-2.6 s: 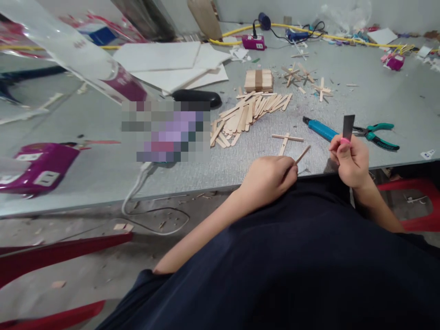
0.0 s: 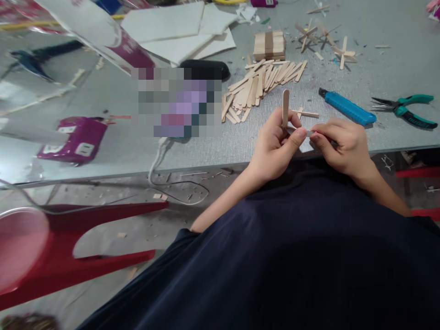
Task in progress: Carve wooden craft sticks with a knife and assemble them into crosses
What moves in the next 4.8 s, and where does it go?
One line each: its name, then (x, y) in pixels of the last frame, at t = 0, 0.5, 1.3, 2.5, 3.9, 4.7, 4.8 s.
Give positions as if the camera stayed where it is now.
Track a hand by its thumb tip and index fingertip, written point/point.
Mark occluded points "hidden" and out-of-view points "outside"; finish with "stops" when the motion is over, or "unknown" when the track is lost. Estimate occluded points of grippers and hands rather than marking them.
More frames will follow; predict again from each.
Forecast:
wooden craft stick: (285, 114) (287, 114) (288, 113) hidden (311, 158) stops
pink utility knife: (312, 134) (312, 133) (313, 134) (307, 129) (319, 165) stops
left hand: (315, 126)/(298, 129) (308, 125)/(292, 123) (303, 129)/(296, 125) unknown
right hand: (308, 139)/(306, 138) (309, 137)/(307, 138) (311, 136)/(308, 137) (300, 128)/(304, 136) (316, 163)/(315, 169) (314, 163)/(318, 173) (314, 163)/(317, 173)

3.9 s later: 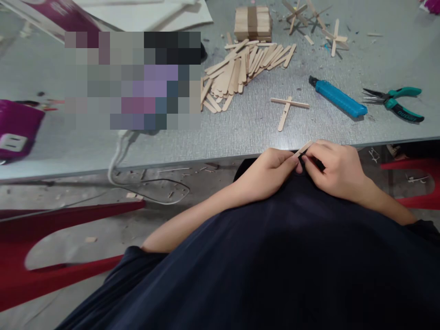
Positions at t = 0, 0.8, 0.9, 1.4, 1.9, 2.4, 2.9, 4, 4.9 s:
left hand: (301, 160)/(296, 176) (297, 157)/(295, 175) (297, 158)/(293, 176) (296, 158)/(289, 176) (296, 159)/(286, 177) (295, 159)/(287, 176) (292, 159)/(291, 175) (291, 161)/(283, 177) (290, 161)/(282, 176)
right hand: (306, 157)/(305, 164) (304, 157)/(308, 168) (304, 157)/(308, 168) (304, 156)/(309, 169) (303, 158)/(310, 171) (303, 158)/(311, 172) (304, 158)/(309, 171) (297, 161)/(302, 171) (299, 160)/(304, 171)

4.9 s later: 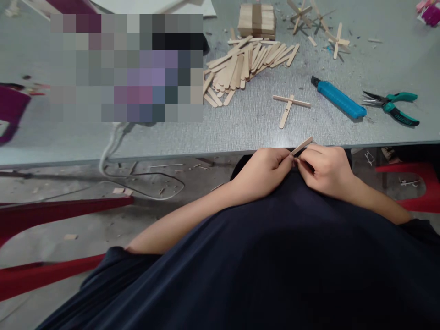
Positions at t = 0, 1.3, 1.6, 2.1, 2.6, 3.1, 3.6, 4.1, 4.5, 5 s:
wooden craft stick: (299, 149) (303, 146) (297, 147) (296, 143) (296, 143) (296, 138) (288, 113) stops
pink utility knife: (304, 161) (322, 162) (319, 170) (312, 148) (312, 157) (311, 155) (302, 130) (303, 129) (304, 128) (310, 142)
left hand: (290, 159)/(281, 174) (312, 162)/(304, 168) (310, 162)/(301, 167) (308, 158)/(295, 135) (304, 159)/(295, 133) (298, 153)/(292, 126) (291, 134)/(287, 111) (292, 132)/(287, 112) (292, 133)/(288, 112) (285, 136)/(289, 111)
right hand: (299, 158)/(303, 170) (305, 125)/(306, 141) (299, 142)/(300, 156) (309, 147)/(308, 159) (306, 154)/(304, 166) (304, 147)/(303, 159) (295, 128)/(301, 138) stops

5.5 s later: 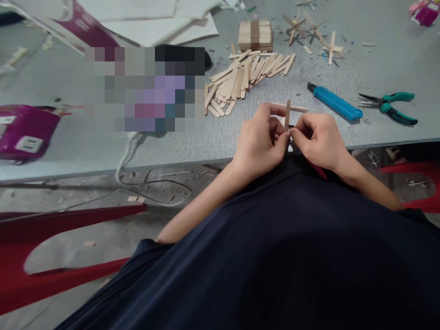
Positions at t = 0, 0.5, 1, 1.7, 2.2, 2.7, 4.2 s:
wooden craft stick: (287, 119) (286, 119) (285, 118) (286, 119) (282, 129) stops
pink utility knife: (311, 157) (310, 158) (309, 158) (312, 159) (309, 151) (301, 145) (294, 138)
left hand: (287, 139)/(286, 117) (288, 139)/(285, 117) (288, 138)/(284, 117) (288, 137)/(286, 117) (291, 112)/(282, 124) (284, 111)/(282, 126) (285, 112)/(283, 127)
right hand: (290, 132)/(304, 140) (290, 135)/(302, 141) (288, 136)/(304, 146) (289, 137)/(304, 146) (288, 141)/(301, 151) (292, 139)/(296, 151) (292, 136)/(295, 146)

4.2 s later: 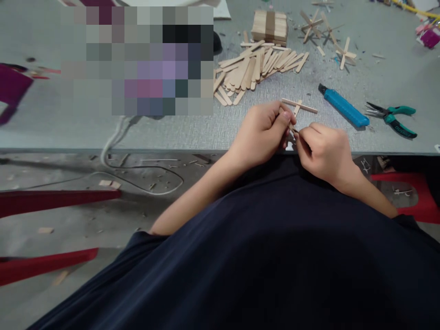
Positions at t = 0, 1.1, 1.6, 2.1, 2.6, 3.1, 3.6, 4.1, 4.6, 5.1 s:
wooden craft stick: (290, 126) (290, 127) (290, 128) (288, 130) (287, 134) (288, 135) (288, 135) (287, 134) (287, 139) (288, 130)
pink utility knife: (300, 138) (300, 135) (301, 138) (299, 138) (297, 144) (297, 146) (297, 146) (296, 147) (296, 150) (380, 99)
left hand: (298, 111)/(293, 126) (296, 112)/(293, 126) (296, 117)/(291, 126) (295, 123)/(293, 111) (292, 120)/(276, 118) (292, 127)/(277, 124) (290, 127)/(276, 123) (290, 125)/(276, 120) (290, 130)/(273, 122) (279, 117)/(271, 113)
right hand: (299, 136)/(300, 146) (300, 134)/(300, 146) (300, 134)/(299, 146) (299, 139)/(300, 147) (300, 144)/(300, 152) (300, 148)/(299, 156) (302, 149)/(300, 157) (301, 151)/(299, 157) (300, 151)/(298, 157) (365, 64)/(365, 79)

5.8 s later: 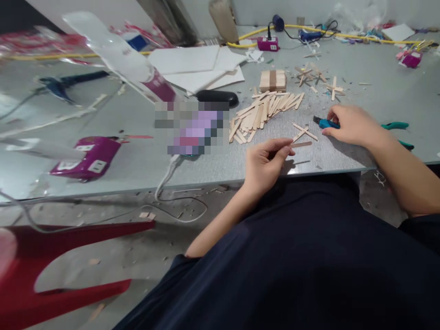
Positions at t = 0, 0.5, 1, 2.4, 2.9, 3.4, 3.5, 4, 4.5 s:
wooden craft stick: (298, 145) (298, 57) (297, 76) hidden hidden hidden (301, 104) (303, 106) (302, 107)
blue utility knife: (331, 126) (332, 81) (318, 89) (331, 116) (330, 124) (333, 127) stops
left hand: (291, 150)/(294, 144) (287, 63)/(284, 84) (287, 90)/(292, 98) unknown
right hand: (323, 133)/(326, 124) (329, 60)/(322, 78) (304, 99)/(306, 85) (306, 115)/(316, 107) (305, 123)/(306, 123) (303, 125)/(307, 125) (304, 125)/(307, 125) (307, 126)/(309, 128) (305, 125)/(306, 127)

